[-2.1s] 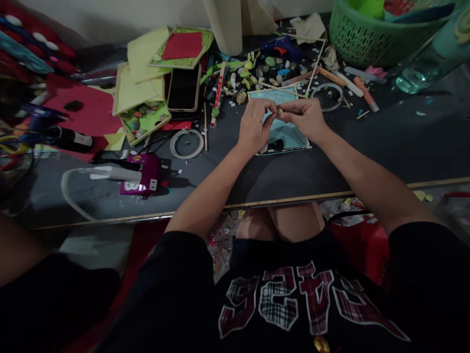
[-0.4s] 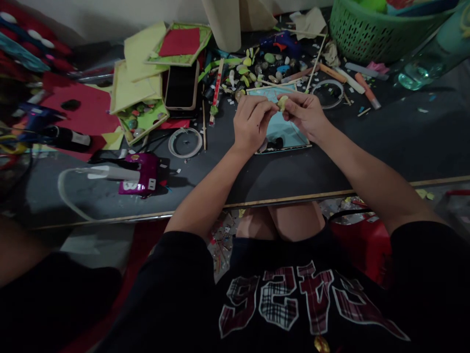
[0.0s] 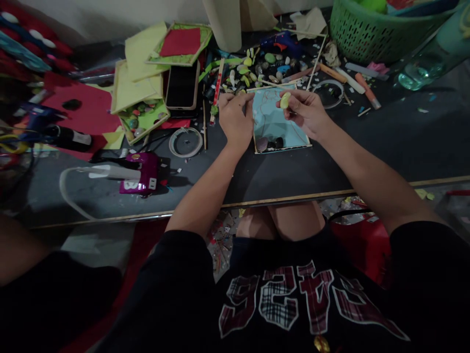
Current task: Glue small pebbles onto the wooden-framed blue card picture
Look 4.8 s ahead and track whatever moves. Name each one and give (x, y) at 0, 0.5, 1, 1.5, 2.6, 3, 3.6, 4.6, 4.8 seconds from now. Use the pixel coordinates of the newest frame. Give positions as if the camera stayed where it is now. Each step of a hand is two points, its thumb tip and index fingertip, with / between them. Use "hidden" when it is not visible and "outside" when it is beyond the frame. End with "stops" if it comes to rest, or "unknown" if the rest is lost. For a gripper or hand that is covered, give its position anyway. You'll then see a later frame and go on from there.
yellow pebble: (285, 100) (278, 121) (272, 138) stops
thin white tape roll: (328, 93) (328, 93) (328, 93) (328, 93) (328, 93) (328, 93) hidden (295, 82) (303, 79)
left hand: (257, 96)/(253, 98) (264, 103)/(255, 105) (266, 103)/(256, 110) (266, 107)/(258, 111) (259, 113)/(261, 112) (258, 112)/(260, 110) (256, 112)/(261, 111) (239, 38)/(245, 24) (284, 79)/(287, 70)
right hand: (281, 92)/(276, 101) (281, 138)/(282, 134) (270, 136)/(267, 135) (270, 137)/(268, 135) (274, 129)/(271, 136) (281, 117)/(282, 122) (316, 89)/(322, 86) (286, 101)/(281, 76) (293, 97)/(287, 83)

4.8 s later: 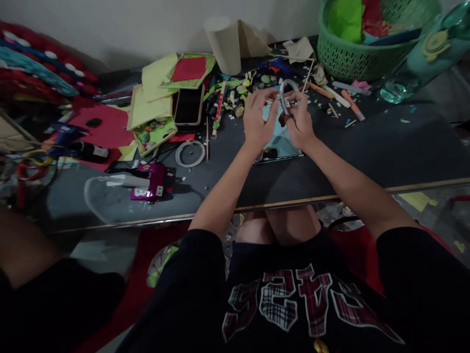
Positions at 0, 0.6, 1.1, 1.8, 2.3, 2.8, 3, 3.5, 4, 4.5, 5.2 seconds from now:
thin white tape roll: (289, 99) (275, 113) (277, 112) (280, 111) (269, 113) (268, 113) (271, 117) (270, 113) (281, 111) (286, 114) (280, 121)
left hand: (274, 98)/(276, 91) (269, 113)/(266, 104) (223, 100)/(220, 95) (274, 128)/(278, 103) (272, 122)/(257, 85) (279, 131)/(265, 94) (280, 130)/(272, 99) (280, 129)/(264, 94) (278, 134)/(268, 97) (282, 142)/(282, 108) (279, 125)/(278, 120)
right hand: (283, 113)/(278, 101) (277, 122)/(278, 132) (285, 122)/(286, 135) (284, 116)/(283, 131) (283, 126)/(282, 137) (278, 130)/(268, 131) (271, 129)/(269, 135) (277, 124)/(277, 131) (298, 91)/(297, 110) (295, 98)/(296, 110) (291, 108)/(288, 117)

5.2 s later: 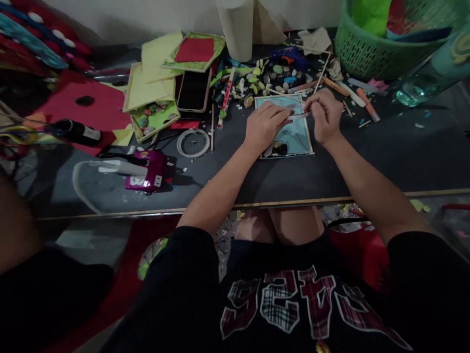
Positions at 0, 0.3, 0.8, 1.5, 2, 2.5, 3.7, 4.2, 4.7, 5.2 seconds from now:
thin white tape roll: (297, 115) (290, 116) (290, 111) (293, 113) (296, 116) (307, 99) (327, 99) stops
left hand: (293, 119)/(292, 115) (289, 118)/(287, 108) (285, 112)/(280, 105) (293, 118)/(289, 110) (295, 124)/(285, 120) (292, 116)/(283, 119) (242, 95)/(241, 90) (251, 102)/(243, 99) (270, 142)/(268, 139) (268, 140)/(266, 139)
right hand: (312, 102)/(304, 112) (282, 123)/(288, 116) (286, 118)/(289, 105) (291, 121)/(292, 125) (290, 122)/(293, 125) (304, 102)/(305, 111) (293, 106)/(295, 107) (290, 110)/(294, 112) (287, 114)/(294, 115) (289, 116)/(292, 116)

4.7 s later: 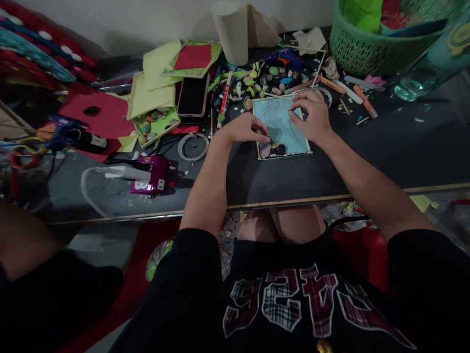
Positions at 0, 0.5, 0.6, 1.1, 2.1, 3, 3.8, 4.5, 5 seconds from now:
small dark pebble: (269, 139) (265, 139) (267, 140) (267, 142) (268, 143) (279, 113) (282, 114) stops
left hand: (268, 143)/(266, 140) (265, 140)/(264, 139) (265, 140)/(266, 139) (266, 138)/(266, 137) (265, 145)/(271, 142) (280, 104)/(283, 110) (283, 108)/(281, 116) (287, 119)/(280, 120) (286, 113)/(277, 120)

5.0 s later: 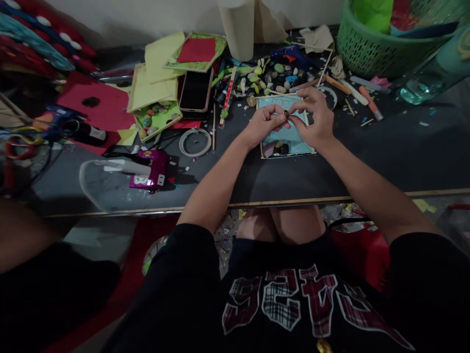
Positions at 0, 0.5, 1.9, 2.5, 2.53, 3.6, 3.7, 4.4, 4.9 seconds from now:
left hand: (292, 112)/(282, 119) (288, 119)/(281, 120) (291, 117)/(284, 119) (287, 111)/(286, 121) (287, 112)/(285, 122) (284, 110)/(287, 121) (283, 110)/(287, 121) (286, 117)/(281, 131) (286, 117)/(280, 131)
right hand: (286, 119)/(289, 111) (286, 120)/(288, 108) (284, 121)/(293, 114) (288, 115)/(284, 101) (287, 114)/(283, 100) (285, 113)/(279, 111) (286, 111)/(280, 111) (285, 118)/(284, 120) (284, 118)/(283, 120)

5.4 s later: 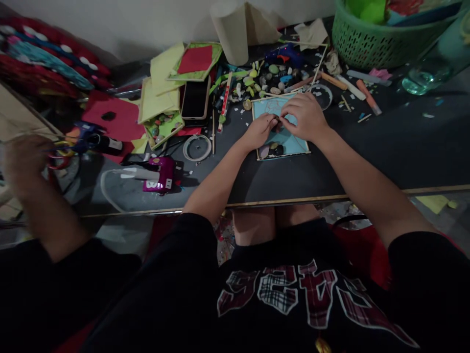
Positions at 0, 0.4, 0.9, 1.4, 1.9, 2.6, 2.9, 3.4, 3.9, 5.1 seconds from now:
left hand: (278, 118)/(276, 131) (279, 119)/(279, 132) (276, 117)/(278, 131) (278, 124)/(275, 136) (274, 124)/(275, 137) (274, 125)/(275, 138) (275, 126)/(275, 138) (275, 126)/(275, 140) (271, 123)/(274, 124) (271, 125)/(275, 116)
right hand: (278, 118)/(278, 122) (283, 120)/(279, 122) (280, 117)/(280, 120) (283, 124)/(280, 126) (280, 124)/(279, 126) (280, 125)/(279, 127) (280, 124)/(279, 128) (283, 123)/(279, 124) (273, 124)/(270, 123) (275, 125)/(272, 111)

